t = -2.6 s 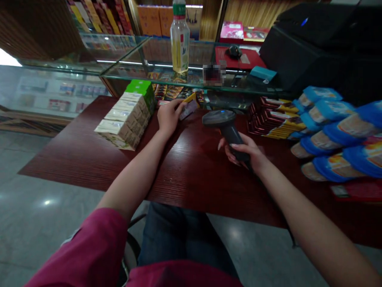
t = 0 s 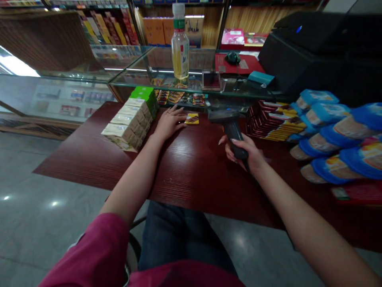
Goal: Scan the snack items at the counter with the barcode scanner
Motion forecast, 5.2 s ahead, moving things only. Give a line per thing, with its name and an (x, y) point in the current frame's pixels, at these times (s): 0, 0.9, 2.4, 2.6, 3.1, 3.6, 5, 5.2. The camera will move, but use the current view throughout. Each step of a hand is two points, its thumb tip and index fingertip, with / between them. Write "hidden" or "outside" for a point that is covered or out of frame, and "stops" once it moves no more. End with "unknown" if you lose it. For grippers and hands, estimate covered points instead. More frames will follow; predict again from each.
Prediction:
black handheld barcode scanner: (230, 126) (218, 134) (268, 118) (243, 126) (206, 147) (218, 136) (222, 138) (218, 138)
flat maroon and yellow snack packet: (189, 119) (194, 125) hidden hidden hidden hidden hidden hidden
cream and green drink carton: (120, 137) (120, 137) (120, 137) (120, 137) (124, 135) (158, 146) (191, 116) (189, 115)
left hand: (184, 124)/(187, 118) (189, 117)/(189, 125) (235, 137)/(241, 129) (192, 139)/(201, 121) (138, 146)/(113, 132) (169, 158)/(152, 146) (195, 114)/(193, 118) (193, 112)/(190, 119)
right hand: (231, 141)/(227, 139) (220, 150)/(214, 139) (272, 137)/(251, 131) (247, 143)/(233, 142) (211, 164)/(203, 159) (220, 149)/(215, 145) (223, 153)/(220, 152) (219, 155)/(216, 149)

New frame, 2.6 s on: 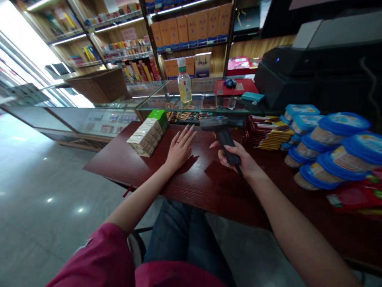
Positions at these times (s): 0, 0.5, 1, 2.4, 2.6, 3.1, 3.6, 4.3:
black handheld barcode scanner: (222, 134) (196, 151) (207, 143) (209, 144) (207, 144) (213, 142) (220, 137) (280, 153)
cream and green drink carton: (138, 145) (142, 144) (166, 151) (192, 129) (191, 128) (191, 130) (194, 131) (233, 147)
left hand: (191, 147)/(198, 133) (151, 153)/(135, 142) (173, 162)/(161, 152) (195, 127)/(195, 131) (194, 126)/(192, 132) (194, 129)/(194, 128) (198, 142)/(195, 125) (227, 152)/(223, 145)
right hand: (224, 147)/(218, 147) (199, 163)/(196, 161) (208, 153)/(206, 150) (209, 155)/(210, 155) (207, 157)/(207, 154) (211, 153)/(212, 154) (216, 149)/(219, 149) (265, 170)/(275, 163)

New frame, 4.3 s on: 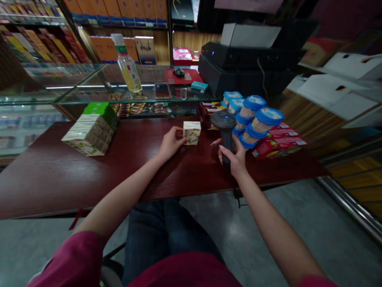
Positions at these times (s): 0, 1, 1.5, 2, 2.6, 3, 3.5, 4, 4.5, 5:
black handheld barcode scanner: (225, 129) (220, 138) (154, 142) (166, 130) (177, 119) (177, 119) (165, 129) (174, 122) (178, 119) (229, 120)
cream and green drink carton: (192, 132) (212, 127) (222, 125) stops
cream and green drink carton: (82, 142) (82, 142) (86, 142) (121, 141) (151, 124) (157, 128) (143, 119) (146, 124) (148, 120) (195, 128)
left hand: (188, 139)/(183, 133) (186, 141)/(191, 137) (99, 144)/(67, 137) (130, 144)/(116, 140) (158, 127)/(148, 118) (160, 139)/(159, 129) (147, 119)/(146, 123) (150, 130)/(150, 122) (152, 129)/(145, 120) (191, 135)/(189, 127)
right hand: (218, 146)/(223, 138) (214, 151)/(216, 146) (154, 156)/(157, 151) (165, 140)/(167, 137) (173, 129)/(176, 125) (173, 130)/(177, 127) (167, 141)/(167, 137) (173, 132)/(174, 131) (174, 130)/(178, 127) (216, 135)/(229, 122)

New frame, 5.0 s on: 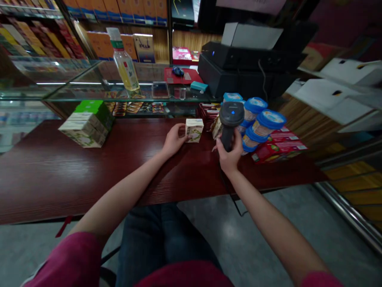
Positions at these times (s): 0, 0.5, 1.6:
black handheld barcode scanner: (230, 122) (240, 123) (149, 129)
cream and green drink carton: (194, 130) (212, 126) (201, 130)
left hand: (190, 136)/(187, 128) (204, 134)/(200, 133) (97, 139)/(72, 131)
right hand: (216, 138)/(230, 124) (225, 136)/(235, 127) (145, 141)/(149, 129)

